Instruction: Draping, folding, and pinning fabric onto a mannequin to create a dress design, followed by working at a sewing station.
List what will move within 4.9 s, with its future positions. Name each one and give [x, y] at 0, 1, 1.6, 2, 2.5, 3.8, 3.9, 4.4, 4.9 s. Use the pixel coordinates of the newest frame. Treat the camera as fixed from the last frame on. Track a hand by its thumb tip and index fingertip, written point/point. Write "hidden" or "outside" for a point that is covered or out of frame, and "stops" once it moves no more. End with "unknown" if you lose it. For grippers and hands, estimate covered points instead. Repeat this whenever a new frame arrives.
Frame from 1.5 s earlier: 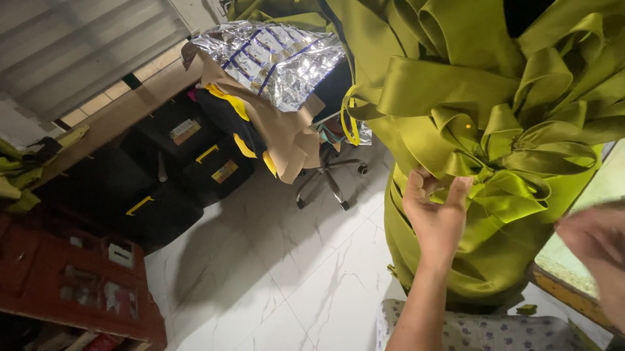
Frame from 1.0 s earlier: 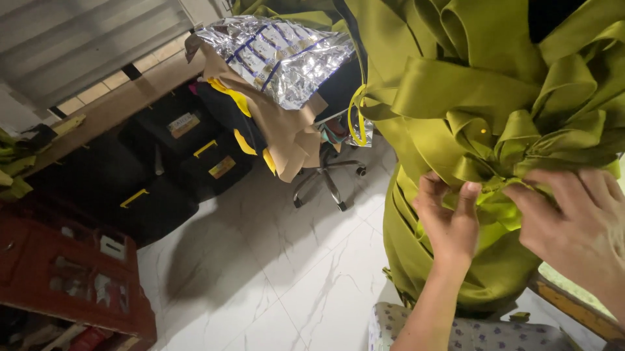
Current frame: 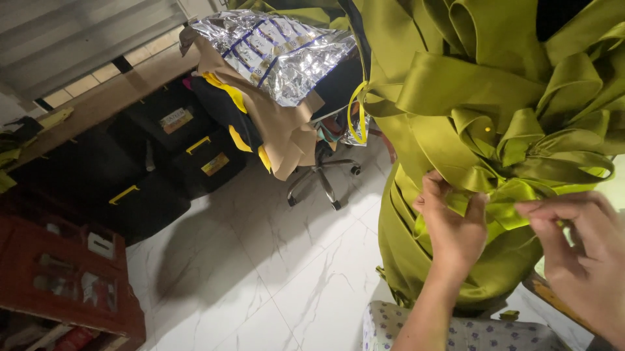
sewing needle with yellow-green thread: [514, 202] hidden hidden hidden [496, 191] hidden hidden [482, 242] [490, 258]
left hand: [481, 196]/[456, 177] [478, 195]/[453, 179] [482, 192]/[455, 183] [476, 192]/[456, 183] [477, 192]/[455, 186] [460, 188]/[459, 175] [459, 188]/[457, 175] [476, 199]/[463, 181] [480, 189]/[452, 203]
right hand: [536, 214]/[534, 214] [539, 196]/[512, 192] [533, 193]/[507, 189] [536, 187]/[506, 190] [517, 181]/[506, 193] [504, 197]/[482, 193] [506, 197]/[482, 193] [483, 291]/[477, 282] [506, 300]/[553, 246]

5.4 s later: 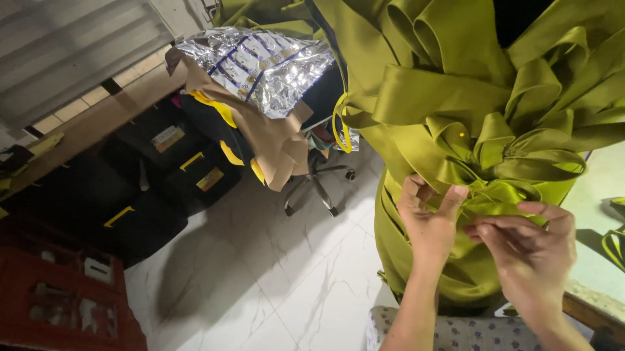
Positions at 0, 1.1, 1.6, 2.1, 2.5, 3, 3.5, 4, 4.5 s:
sewing needle with yellow-green thread: [473, 220] hidden [505, 207] [482, 190] [482, 192] [483, 194] [491, 197] hidden hidden
left hand: [460, 184]/[437, 196] [455, 182]/[439, 186] [458, 182]/[433, 204] [462, 183]/[441, 189] [460, 182]/[442, 195] [459, 181]/[443, 193] [459, 185]/[442, 192] [455, 189]/[444, 184] [455, 193]/[439, 199]

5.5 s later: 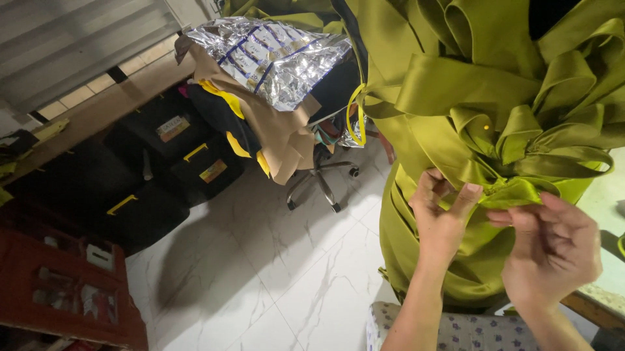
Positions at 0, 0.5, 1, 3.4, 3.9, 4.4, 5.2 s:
blue thread snips: hidden hidden hidden [523, 199] [566, 219] outside outside
sewing needle with yellow-green thread: [491, 210] [506, 248] hidden hidden hidden hidden outside
right hand: [522, 206]/[542, 200] [609, 297]/[589, 290] outside [514, 198]/[538, 190] [554, 228]/[579, 214] unknown

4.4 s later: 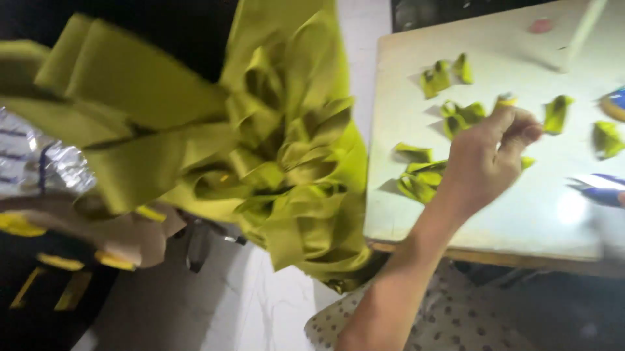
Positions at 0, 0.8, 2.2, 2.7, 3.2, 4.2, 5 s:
blue thread snips: [465, 184] outside stops
left hand: [518, 142]/[527, 139] [594, 235]/[586, 228] [615, 209]/outside outside [597, 233]/[592, 236] [616, 242]/[600, 246] outside

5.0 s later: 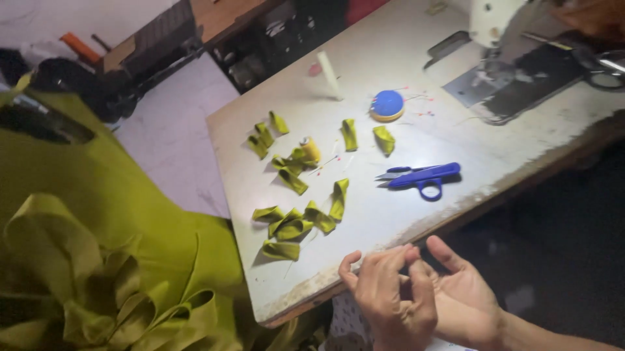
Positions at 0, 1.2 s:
left hand: [413, 262]/[414, 257] [397, 285]/[402, 286]
right hand: [430, 243]/[409, 250] [448, 252]/[415, 263]

